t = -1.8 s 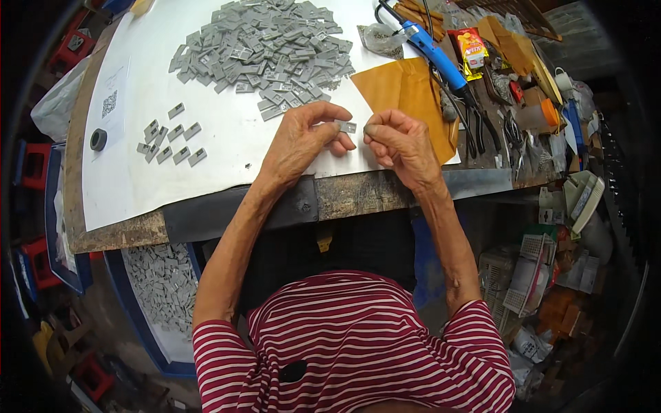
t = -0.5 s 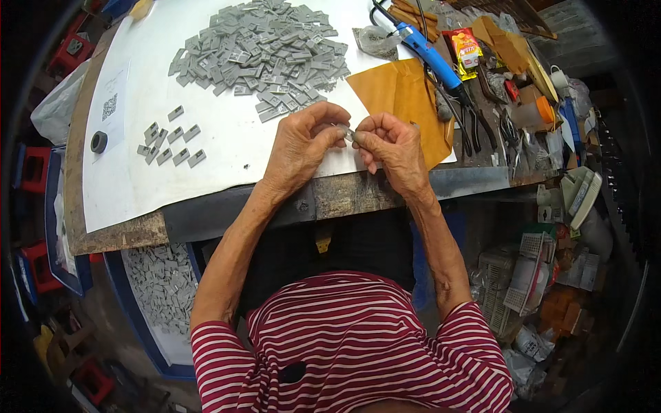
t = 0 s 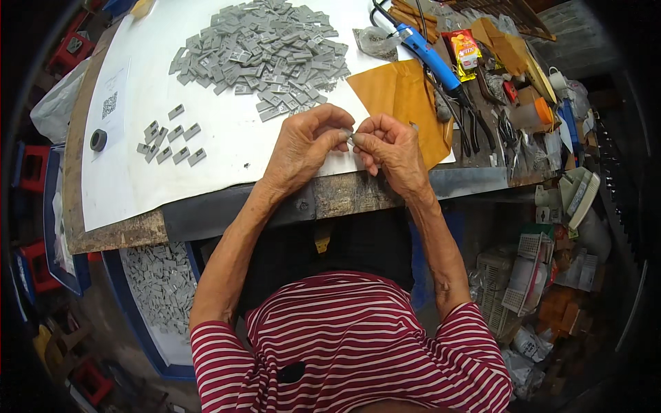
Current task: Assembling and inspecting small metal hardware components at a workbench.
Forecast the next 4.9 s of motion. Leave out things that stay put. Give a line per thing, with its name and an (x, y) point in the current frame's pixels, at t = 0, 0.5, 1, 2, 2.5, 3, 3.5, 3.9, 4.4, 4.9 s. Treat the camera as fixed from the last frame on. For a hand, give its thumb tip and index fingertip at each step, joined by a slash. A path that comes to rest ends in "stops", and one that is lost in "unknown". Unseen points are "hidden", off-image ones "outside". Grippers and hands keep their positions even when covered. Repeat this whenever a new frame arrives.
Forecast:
small gray rectangular plate: (348, 135) (350, 136) (356, 136) (220, 93) (158, 105) (152, 108) stops
small gray rectangular plate: hidden hidden hidden hidden hidden hidden hidden (256, 82) (297, 100) (302, 105)
left hand: (343, 134)/(351, 127) (345, 138)/(353, 126) (349, 143)/(352, 130) (218, 98)/(215, 90) (156, 106)/(153, 103) (195, 88)/(194, 83) (226, 81)/(214, 85) (255, 81)/(244, 86) (297, 101)/(289, 102) (304, 106)/(294, 106)
right hand: (357, 135)/(358, 136) (359, 135)/(360, 136) (366, 130)/(363, 132) (393, 141)/(384, 141) (403, 164)/(395, 163) (406, 170)/(398, 169) (406, 175)/(398, 174) (435, 139)/(430, 138) (420, 126)/(419, 122) (417, 126)/(419, 123)

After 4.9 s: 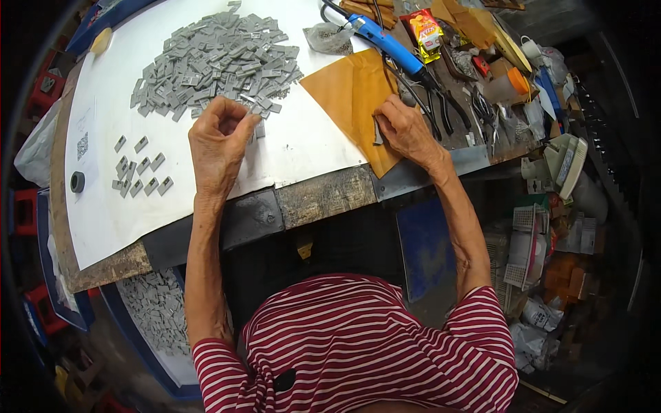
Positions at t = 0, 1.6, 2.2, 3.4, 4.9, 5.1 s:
small gray rectangular plate: (254, 118) (280, 132) (289, 138) (288, 133) (308, 154) (308, 156)
left hand: (256, 118)/(247, 121) (286, 143)/(283, 128) (294, 152)/(293, 134) (296, 142)/(299, 129) (300, 154)/(306, 152) (302, 155)/(308, 154)
right hand: (381, 117)/(382, 114) (351, 119)/(347, 121) (315, 138)/(314, 136) (319, 148)/(319, 147) (317, 155)/(318, 149) (318, 157)/(320, 151)

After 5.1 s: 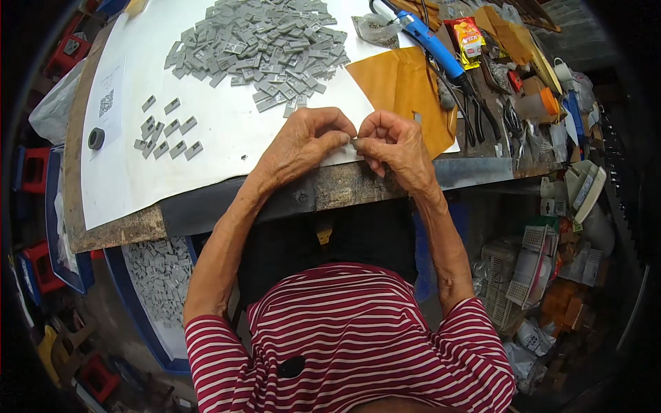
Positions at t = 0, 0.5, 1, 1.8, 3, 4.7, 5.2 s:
small gray rectangular plate: (349, 140) (349, 137) (351, 135) (341, 123) (128, 117) hidden hidden
left hand: (344, 138)/(349, 139) (345, 137)/(351, 134) (346, 143)/(349, 127) (339, 133)/(337, 117) (139, 117)/(133, 115) (155, 105)/(156, 102) (197, 68)/(202, 48)
right hand: (358, 143)/(361, 138) (357, 142)/(359, 133) (363, 136)/(365, 128) (370, 124)/(364, 118) (381, 159)/(374, 157) (379, 175)/(374, 173) (377, 178)/(371, 175)

